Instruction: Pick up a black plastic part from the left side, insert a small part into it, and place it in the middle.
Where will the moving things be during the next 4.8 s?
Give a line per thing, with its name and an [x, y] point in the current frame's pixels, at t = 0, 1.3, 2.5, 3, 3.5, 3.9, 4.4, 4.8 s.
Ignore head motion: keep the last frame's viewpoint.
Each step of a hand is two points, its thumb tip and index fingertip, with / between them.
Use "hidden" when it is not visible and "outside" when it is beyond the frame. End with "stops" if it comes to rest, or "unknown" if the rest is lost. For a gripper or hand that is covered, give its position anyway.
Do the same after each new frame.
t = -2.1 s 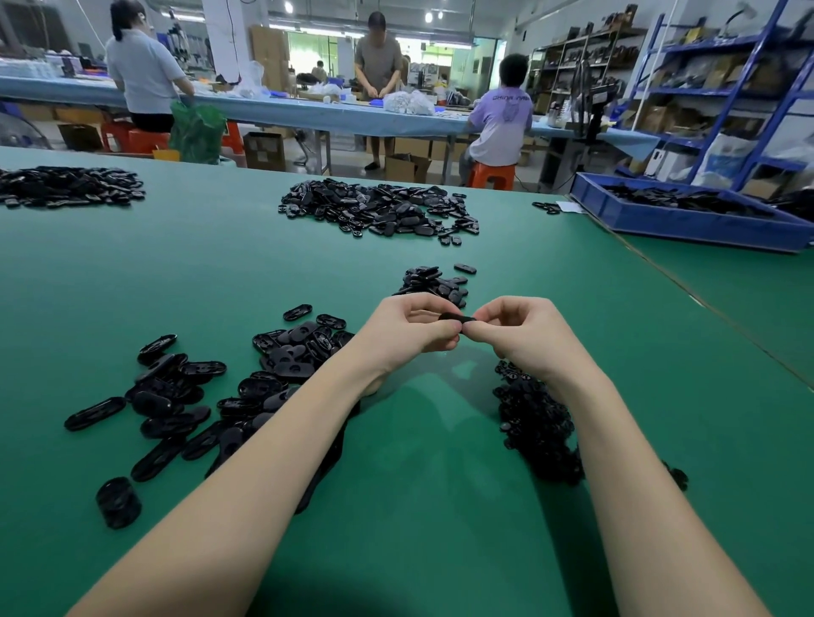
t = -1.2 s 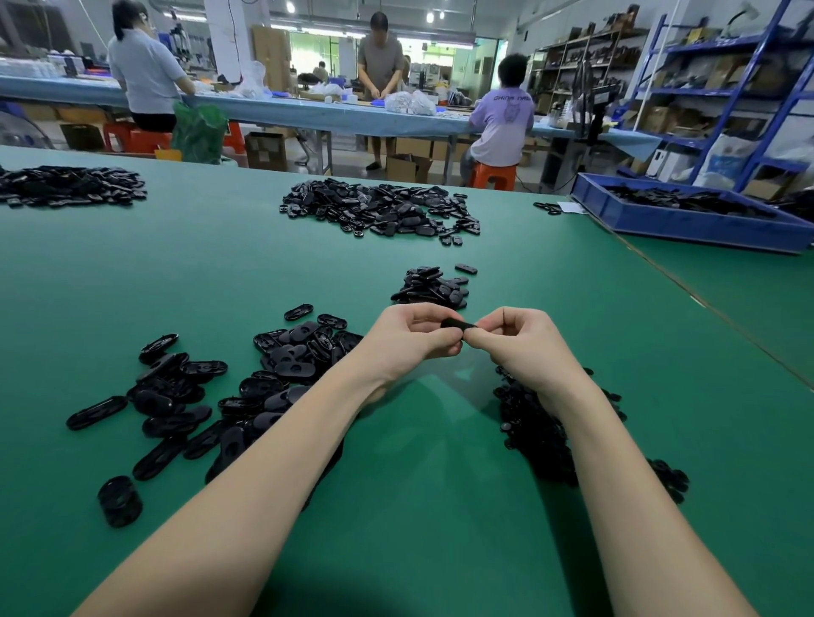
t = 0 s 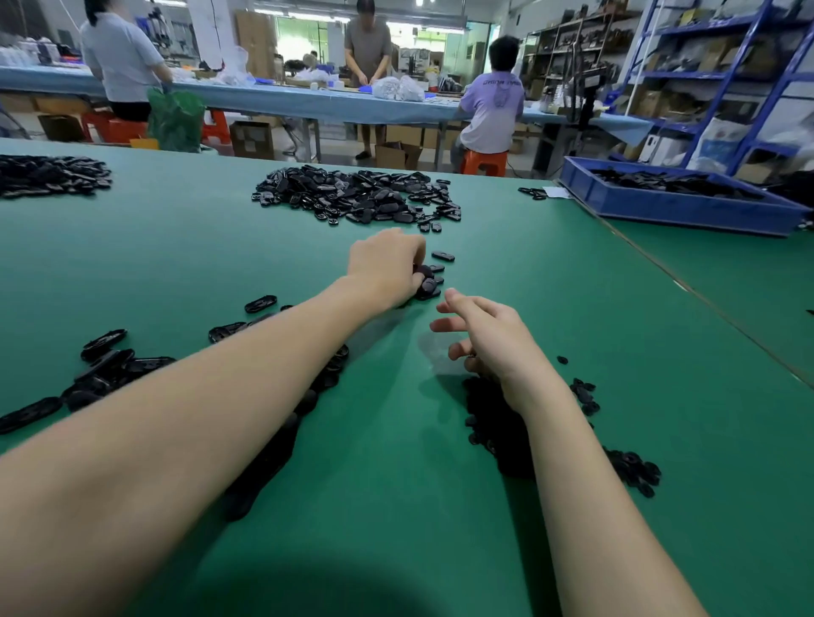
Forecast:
black oval plastic shell: hidden hidden [387, 325] [399, 320] [403, 316] stops
small black button insert: hidden hidden [428, 342] [411, 317] [411, 320] [415, 321] hidden hidden
left hand: [422, 266]/[419, 257] [354, 354]/[360, 329] [374, 322]/[392, 312] [401, 318]/[389, 314] [399, 324]/[403, 299] [405, 321]/[408, 298] [410, 329]/[413, 305] [401, 330]/[402, 306]
right hand: [448, 288]/[437, 310] [417, 308]/[410, 336] [427, 333]/[428, 347] [416, 322]/[416, 320] [414, 319]/[420, 318] [417, 321]/[421, 317] [415, 320]/[430, 310] [410, 311]/[421, 319]

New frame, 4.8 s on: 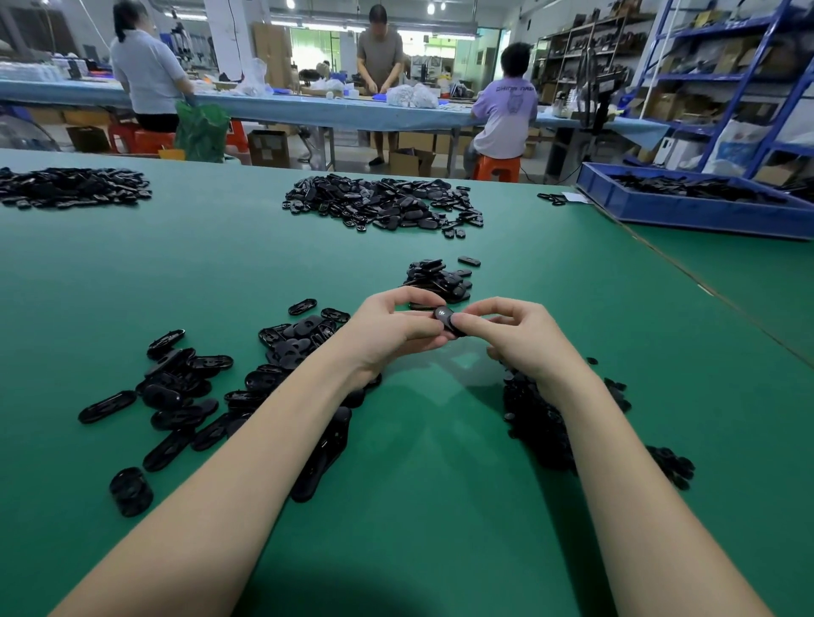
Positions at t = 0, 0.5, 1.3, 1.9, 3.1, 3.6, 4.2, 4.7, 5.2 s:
black oval plastic shell: [448, 321] [451, 331] [448, 334] [450, 339] [441, 335] [446, 265] [437, 278] hidden hidden
left hand: [442, 331]/[442, 308] [448, 334]/[441, 317] [449, 346]/[452, 334] [452, 347]/[454, 341] [439, 343]/[442, 328] [447, 258]/[451, 253] [445, 276]/[447, 272] [407, 294]/[419, 308] [396, 372]/[397, 354]
right hand: [451, 313]/[460, 321] [449, 321]/[456, 330] [456, 337]/[458, 337] [458, 344]/[469, 346] [464, 321]/[467, 330] [474, 308]/[467, 333] [470, 308]/[463, 331] [462, 319]/[459, 330] [457, 330]/[456, 342]

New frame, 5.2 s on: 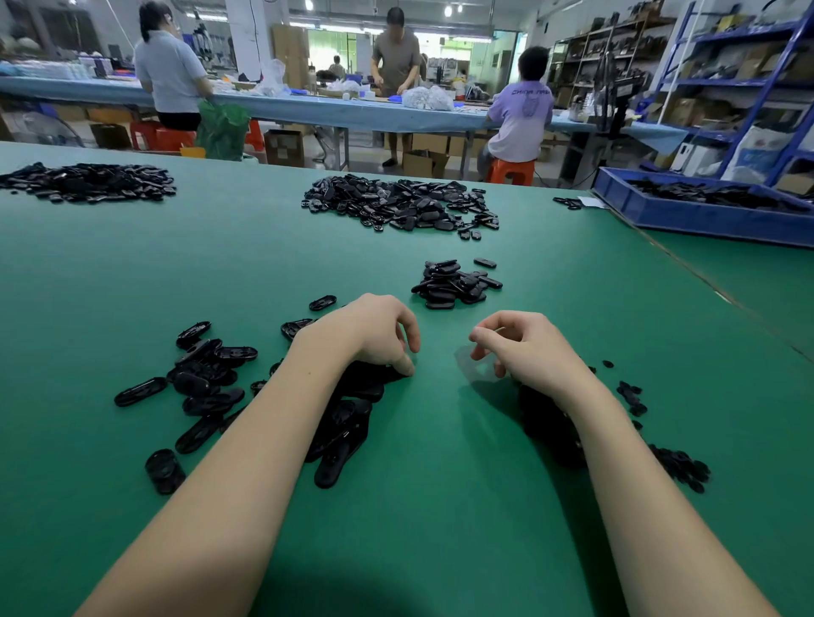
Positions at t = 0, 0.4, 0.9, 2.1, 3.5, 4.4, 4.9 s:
black oval plastic shell: hidden [451, 325] [465, 323] [474, 310] [480, 315] [472, 328] [471, 324]
left hand: [414, 368]/[415, 351] [460, 302]/[462, 309] [452, 311]/[466, 306] [472, 320]/[473, 306] [472, 318]/[476, 303] [471, 342]/[478, 329] [474, 336]/[481, 324]
right hand: [475, 329]/[474, 341] [498, 323]/[494, 333] [513, 375]/[516, 374] [489, 320]/[490, 320] [480, 312]/[491, 317] [481, 338]/[487, 341] [478, 331]/[492, 335]

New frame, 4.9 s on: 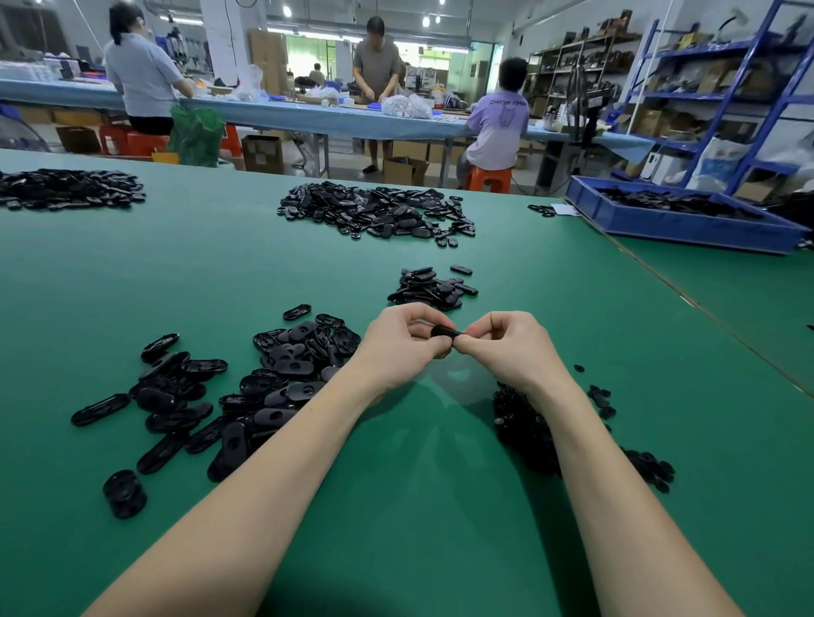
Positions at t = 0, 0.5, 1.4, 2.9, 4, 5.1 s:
black oval plastic shell: [445, 332] [446, 330] [445, 290] hidden hidden hidden
black oval plastic shell: hidden hidden hidden [340, 376] [411, 339] [435, 331]
left hand: [448, 344]/[454, 332] [443, 340]/[449, 322] [444, 351]/[443, 353] [369, 283]/[387, 314] [415, 327]/[421, 319] [425, 320]/[426, 317]
right hand: [452, 339]/[465, 343] [452, 336]/[462, 336] [443, 281]/[453, 292] [353, 371]/[363, 364] [423, 329]/[424, 321] [488, 350]/[491, 354]

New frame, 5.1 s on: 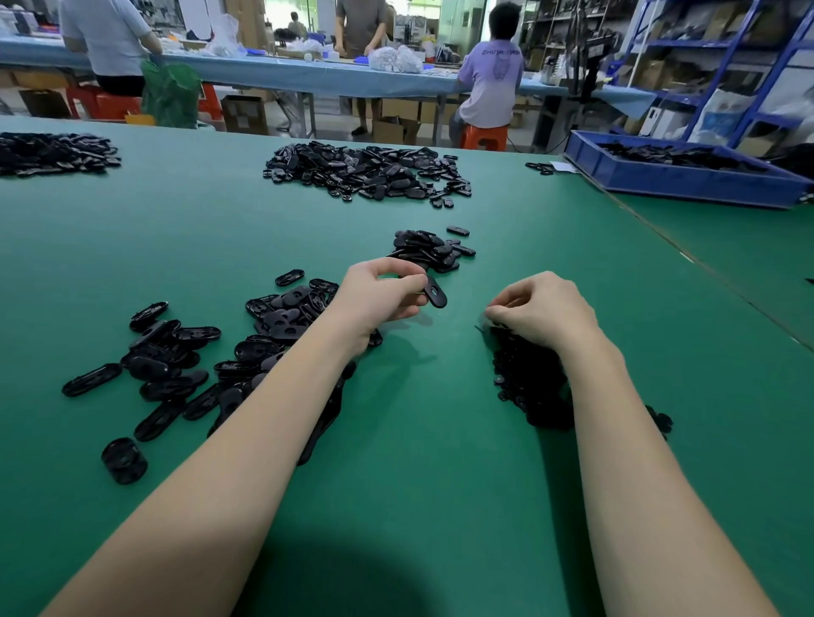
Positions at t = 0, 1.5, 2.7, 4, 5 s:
black oval plastic shell: [434, 291] [430, 283] [428, 292] [421, 243] hidden
black oval plastic shell: [374, 338] [374, 338] [374, 338] [374, 338] [393, 330]
left hand: [423, 280]/[423, 277] [422, 285]/[429, 273] [430, 299]/[433, 290] [420, 241]/[414, 232] [395, 339]/[398, 327]
right hand: [487, 311]/[490, 314] [436, 278]/[444, 288] [435, 299]/[443, 302] [463, 260]/[460, 263] [467, 282]/[461, 290]

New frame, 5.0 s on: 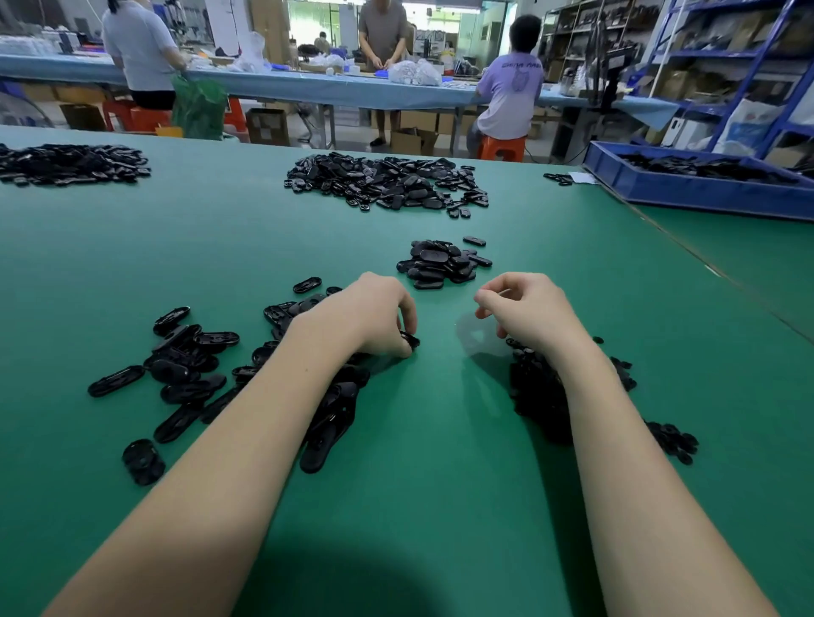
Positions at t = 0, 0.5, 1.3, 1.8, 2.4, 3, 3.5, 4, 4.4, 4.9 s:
black oval plastic shell: [408, 340] [453, 309] [449, 301] [457, 299] [459, 300] [456, 306] [451, 302] [451, 301] [449, 302] [448, 292]
small black button insert: hidden [510, 329] [459, 302] [465, 300] hidden hidden hidden hidden hidden hidden
left hand: [409, 348]/[413, 336] [446, 304]/[453, 295] [448, 309]/[453, 284] [446, 307]/[455, 285] [451, 314]/[458, 290] [450, 311]/[448, 296] [448, 313]/[455, 303] [449, 314]/[458, 303] [451, 313]/[457, 303] [445, 304]/[451, 286]
right hand: [484, 292]/[477, 300] [511, 339]/[514, 334] [459, 307]/[462, 304] [464, 299]/[467, 303] [463, 301]/[468, 300] [453, 307]/[465, 308] [456, 311]/[464, 315] [459, 311]/[467, 312] [453, 311]/[466, 312] [458, 293]/[467, 290]

